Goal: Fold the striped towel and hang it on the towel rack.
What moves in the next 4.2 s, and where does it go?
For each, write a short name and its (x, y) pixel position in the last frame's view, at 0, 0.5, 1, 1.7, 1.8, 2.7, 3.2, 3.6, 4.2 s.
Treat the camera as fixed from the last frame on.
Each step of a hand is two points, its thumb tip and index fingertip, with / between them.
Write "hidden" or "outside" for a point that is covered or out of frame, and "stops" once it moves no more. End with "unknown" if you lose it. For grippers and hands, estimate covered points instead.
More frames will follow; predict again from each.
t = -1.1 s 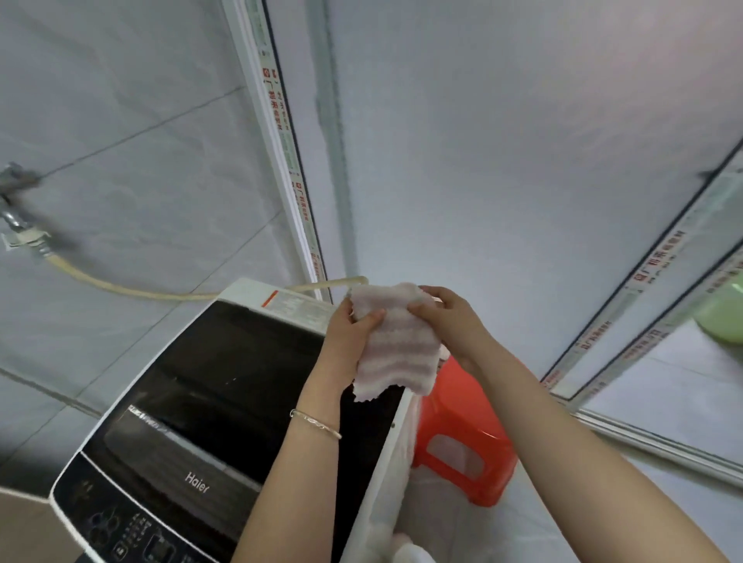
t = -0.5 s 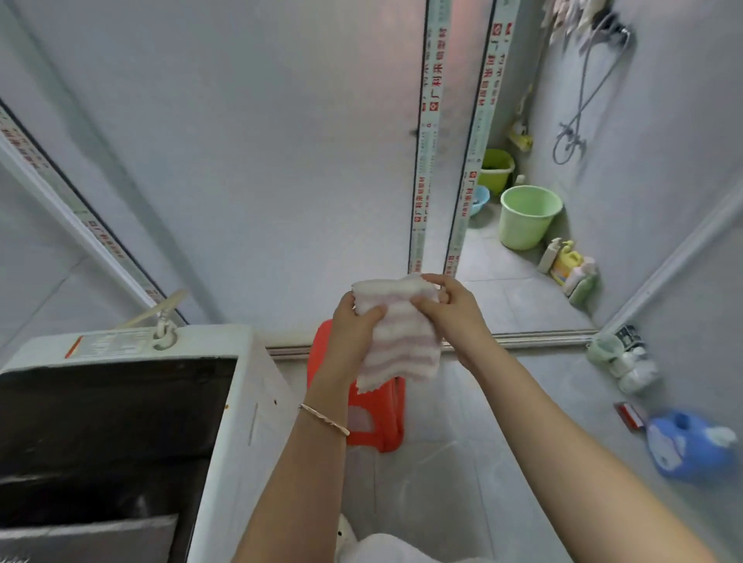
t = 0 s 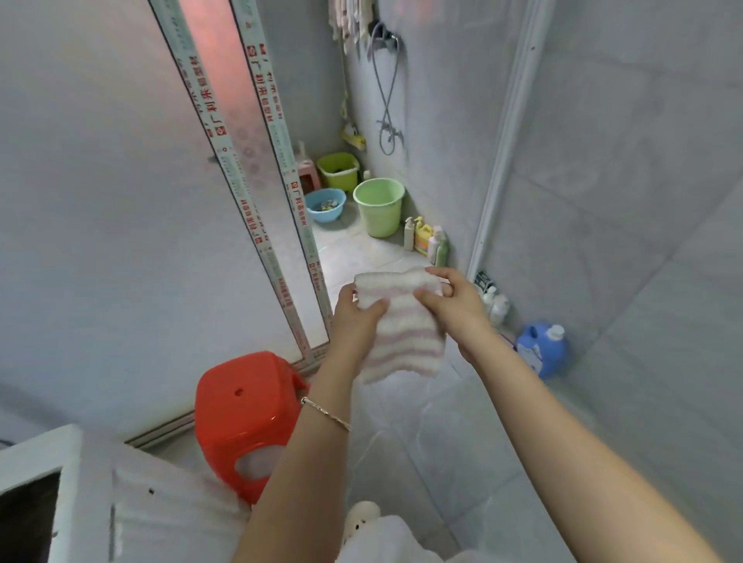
pink and white striped towel: (402, 323) (484, 263) (532, 224) (712, 222) outside outside outside outside outside
left hand: (385, 299)/(373, 285) (477, 240)/(465, 226) (528, 202)/(528, 184) (706, 204)/(706, 178) outside outside outside outside outside
right hand: (418, 292)/(422, 271) (504, 242)/(515, 226) (562, 208)/(576, 198) outside outside outside outside outside outside

